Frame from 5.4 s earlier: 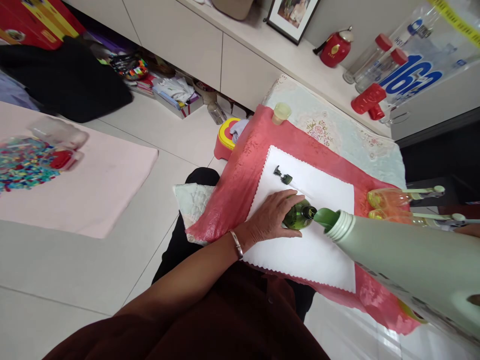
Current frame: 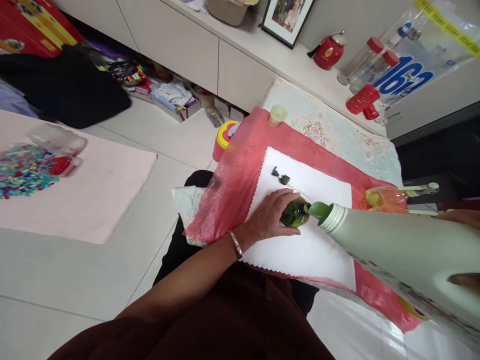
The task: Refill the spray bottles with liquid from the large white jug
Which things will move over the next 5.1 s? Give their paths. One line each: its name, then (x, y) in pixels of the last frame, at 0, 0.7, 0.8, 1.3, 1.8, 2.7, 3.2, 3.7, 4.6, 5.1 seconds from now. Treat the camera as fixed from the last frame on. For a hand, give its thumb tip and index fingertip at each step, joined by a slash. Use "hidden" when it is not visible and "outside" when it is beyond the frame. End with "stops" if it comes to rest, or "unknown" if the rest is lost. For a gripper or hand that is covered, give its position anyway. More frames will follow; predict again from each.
large white detergent jug: hidden hidden (405, 169) (366, 182) (401, 188) stops
dark green pump head with tube: (282, 178) (282, 178) (282, 178) (282, 178) (282, 178) (306, 169) (342, 183) (430, 217) (317, 213) (320, 213)
left hand: (301, 234)/(303, 194) (299, 238)/(297, 196) (299, 236)/(295, 195) (298, 235)/(292, 194) (299, 238)/(293, 195) (306, 186)/(307, 168) (302, 230)/(298, 188) (305, 243)/(300, 199) (303, 239)/(303, 200) (302, 235)/(303, 200)

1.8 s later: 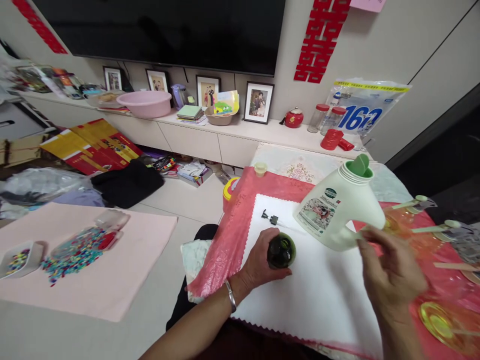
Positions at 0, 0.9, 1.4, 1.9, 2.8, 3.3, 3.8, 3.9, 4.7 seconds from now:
dark green bottle: (281, 252) (282, 252) (283, 253) (289, 255) stops
dark green pump head with tube: (271, 219) (285, 207) (304, 214) (347, 231) (295, 247) stops
left hand: (293, 280)/(279, 233) (280, 223)/(278, 207) (292, 270)/(280, 226) (300, 286)/(286, 236) (301, 283)/(288, 237) (300, 277)/(287, 237) (301, 278)/(287, 237) (301, 276)/(288, 238) (301, 281)/(288, 238)
right hand: (344, 239)/(345, 229) (281, 214)/(279, 209) unknown

